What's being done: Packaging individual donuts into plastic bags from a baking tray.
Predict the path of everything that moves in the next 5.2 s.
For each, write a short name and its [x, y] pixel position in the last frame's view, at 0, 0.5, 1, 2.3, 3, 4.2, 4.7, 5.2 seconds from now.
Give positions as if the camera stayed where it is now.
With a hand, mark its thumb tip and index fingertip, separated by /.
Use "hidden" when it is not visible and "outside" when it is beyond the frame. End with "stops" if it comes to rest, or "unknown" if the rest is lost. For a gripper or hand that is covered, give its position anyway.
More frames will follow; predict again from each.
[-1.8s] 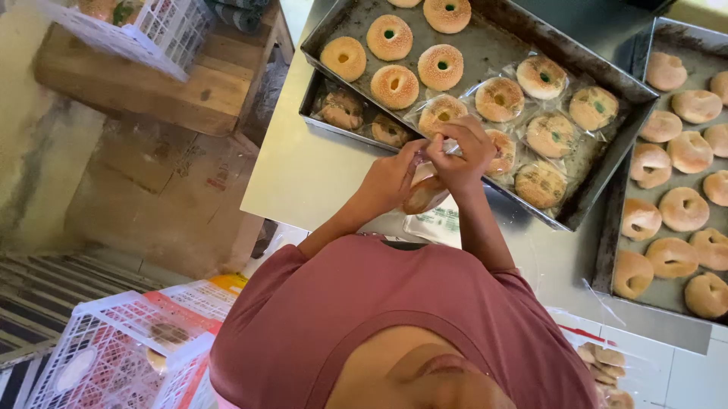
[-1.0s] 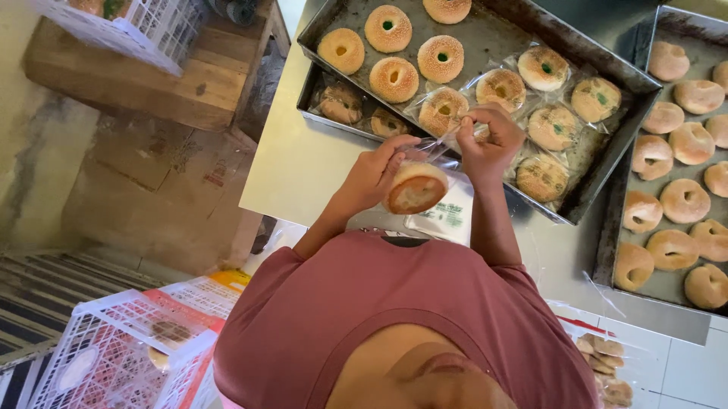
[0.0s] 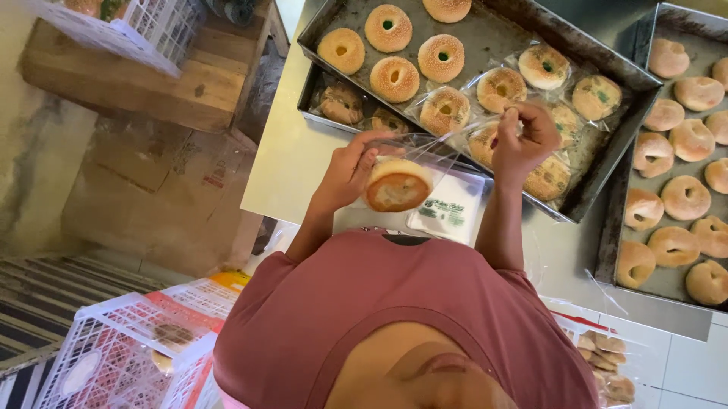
green-filled donut in clear bag: [398, 186] [380, 185] [369, 183] [416, 193] [408, 171] [491, 14] stops
left hand: [377, 149]/[387, 132] [352, 144]/[362, 132] [338, 143]/[346, 131] [374, 154]/[384, 144] [353, 137]/[352, 144] [367, 167]/[368, 161] [380, 177]/[383, 171] [399, 203]/[406, 185]
right hand: [511, 112]/[508, 110] [531, 121]/[521, 117] [523, 129]/[510, 139] [462, 162]/[458, 154] [459, 145]/[456, 149] [510, 31]/[508, 14] [521, 45]/[524, 45] [674, 229]/[688, 225]

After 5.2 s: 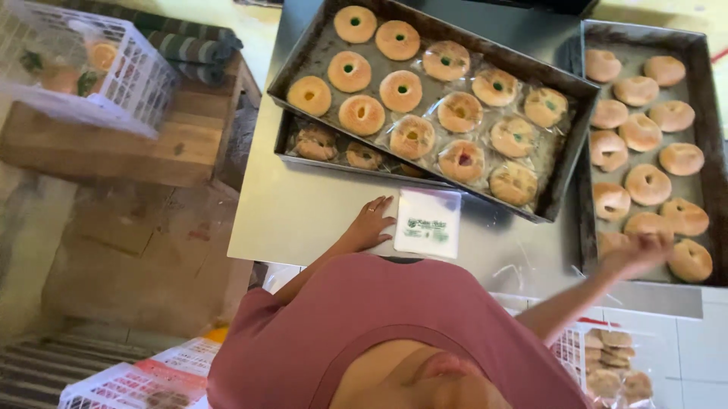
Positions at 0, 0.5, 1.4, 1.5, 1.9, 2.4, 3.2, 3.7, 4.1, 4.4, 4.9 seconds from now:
clear plastic bag: [428, 224] [428, 224] [428, 224] [428, 224] [402, 218] [402, 222] [435, 228] [384, 229] [412, 239] [408, 227] [440, 249]
left hand: [390, 239]/[394, 221] [399, 242]/[414, 238] [410, 236]/[409, 231] [410, 234]/[410, 230] [415, 213]/[412, 210] [400, 209]/[400, 206] [399, 204]/[402, 198] [370, 191]/[375, 187] [375, 205]/[379, 200] [356, 204]/[361, 196] [409, 223]/[398, 200]
right hand: [652, 235]/[664, 229] [568, 323]/[580, 333] [424, 242]/[429, 217] [423, 244]/[430, 219] [438, 220]/[439, 218] [421, 217]/[429, 208] [432, 206]/[433, 191] [417, 201]/[402, 195] [413, 217]/[384, 211] [418, 223]/[411, 213] [418, 232]/[420, 231]

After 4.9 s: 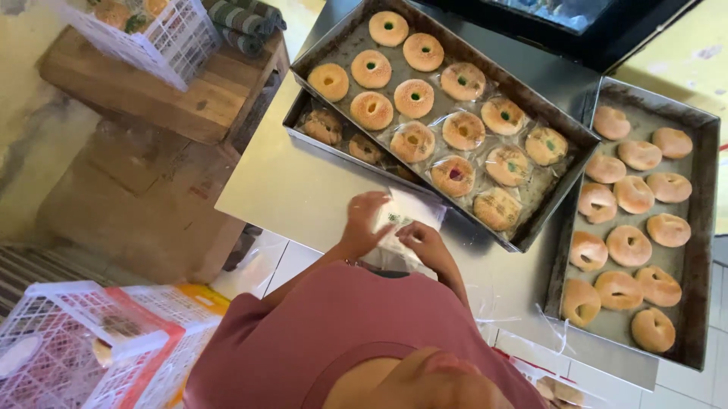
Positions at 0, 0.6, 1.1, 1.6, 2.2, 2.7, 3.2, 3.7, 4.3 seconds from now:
sesame donut with green filling: [414, 99] [414, 99] [414, 99] [414, 99] [414, 99] [414, 99] [414, 87] [416, 82] [420, 77]
clear plastic bag: [398, 231] [411, 233] [416, 231] [401, 225] [350, 202] [305, 184] [285, 175] [265, 184] [276, 184]
left hand: [394, 224]/[388, 199] [402, 231]/[413, 226] [403, 223]/[411, 223] [392, 216]/[408, 198] [334, 194]/[350, 168] [270, 175]/[278, 152] [252, 175]/[259, 151] [237, 185]/[243, 161] [248, 181]/[254, 156]
right hand: [402, 237]/[404, 237] [417, 233]/[422, 229] [434, 229]/[441, 220] [396, 221]/[397, 210] [363, 196]/[359, 184] [408, 90]/[431, 86] [419, 68]/[442, 67] [432, 50]/[436, 64] [429, 60]/[444, 78]

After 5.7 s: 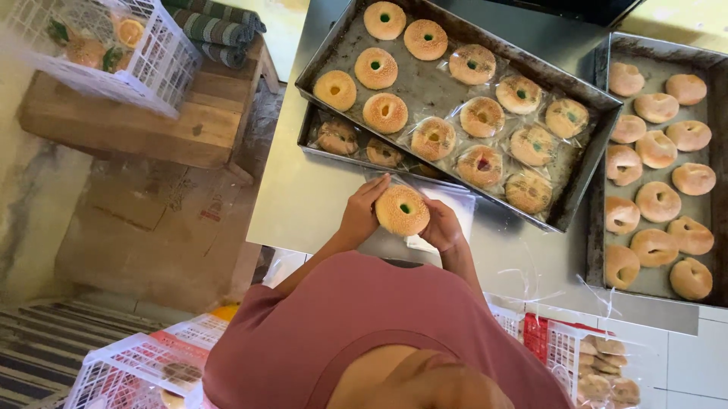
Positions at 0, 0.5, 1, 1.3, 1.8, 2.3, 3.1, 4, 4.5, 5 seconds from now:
sesame donut with green filling: [403, 210] [399, 205] [396, 197] [393, 202] [377, 204] [379, 213] [384, 225] [401, 221] [399, 222] [398, 233]
clear plastic bag: [384, 202] [388, 217] [391, 216] [387, 216] [378, 218] [382, 219] [384, 222] [402, 214] [400, 215] [398, 222]
left hand: [388, 204]/[389, 176] [384, 200]/[382, 171] [371, 202]/[382, 178] [382, 208]/[387, 188] [366, 210]/[371, 185] [360, 215]/[368, 195] [385, 221]/[384, 201] [392, 203]/[399, 197] [383, 199]/[392, 195] [377, 203]/[389, 196]
right hand: [427, 198]/[407, 192] [418, 224]/[410, 185] [415, 200]/[400, 197] [402, 204]/[397, 200] [389, 216]/[397, 195] [394, 214]/[399, 198] [404, 217]/[410, 216] [427, 193]/[425, 194] [425, 195]/[425, 197] [418, 197]/[425, 193]

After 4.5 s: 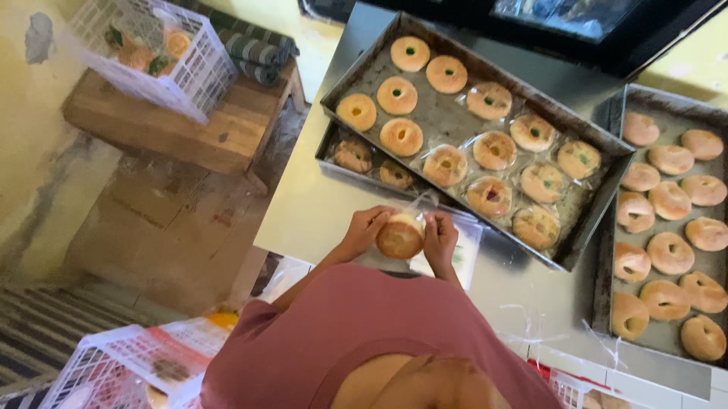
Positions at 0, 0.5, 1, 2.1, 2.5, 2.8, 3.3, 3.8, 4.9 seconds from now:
sesame donut with green filling: [399, 237] [398, 247] [388, 251] [354, 212] [362, 214] [361, 217] [368, 216] [368, 210] [385, 216]
clear plastic bag: [402, 232] [399, 239] [388, 248] [355, 210] [366, 213] [365, 213] [370, 212] [371, 202] [387, 209]
left hand: [387, 214]/[396, 211] [381, 217]/[393, 213] [385, 224]/[388, 212] [356, 209]/[364, 192] [367, 207]/[373, 191] [360, 205]/[371, 190] [355, 197]/[368, 187] [344, 177]/[357, 167] [362, 179]/[377, 167]
right hand: [429, 216]/[428, 218] [421, 215]/[428, 212] [384, 219]/[384, 209] [367, 189]/[369, 188] [392, 185]/[387, 186] [408, 187]/[403, 186] [455, 182]/[449, 185] [531, 185]/[524, 186] [422, 201]/[418, 181]

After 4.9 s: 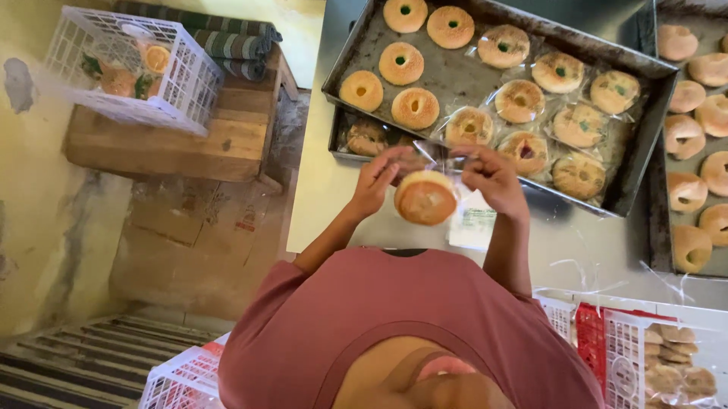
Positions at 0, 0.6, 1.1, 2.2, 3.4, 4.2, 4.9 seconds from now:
sesame donut with green filling: [427, 199] [446, 193] [488, 196] [480, 83] [483, 69] stops
clear plastic bag: [428, 191] [448, 192] [490, 195] [480, 83] [483, 69] stops
left hand: [395, 165]/[408, 149] [403, 158]/[414, 161] [435, 157]/[445, 161] [439, 92]/[445, 83] [465, 237]/[469, 231] [473, 232]/[478, 224] [480, 206]/[482, 188]
right hand: [463, 176]/[455, 155] [500, 168]/[499, 163] [538, 183]/[531, 181] [495, 100]/[492, 99] [672, 327]/[724, 352] [585, 297]/[589, 294] [494, 208]/[498, 173]

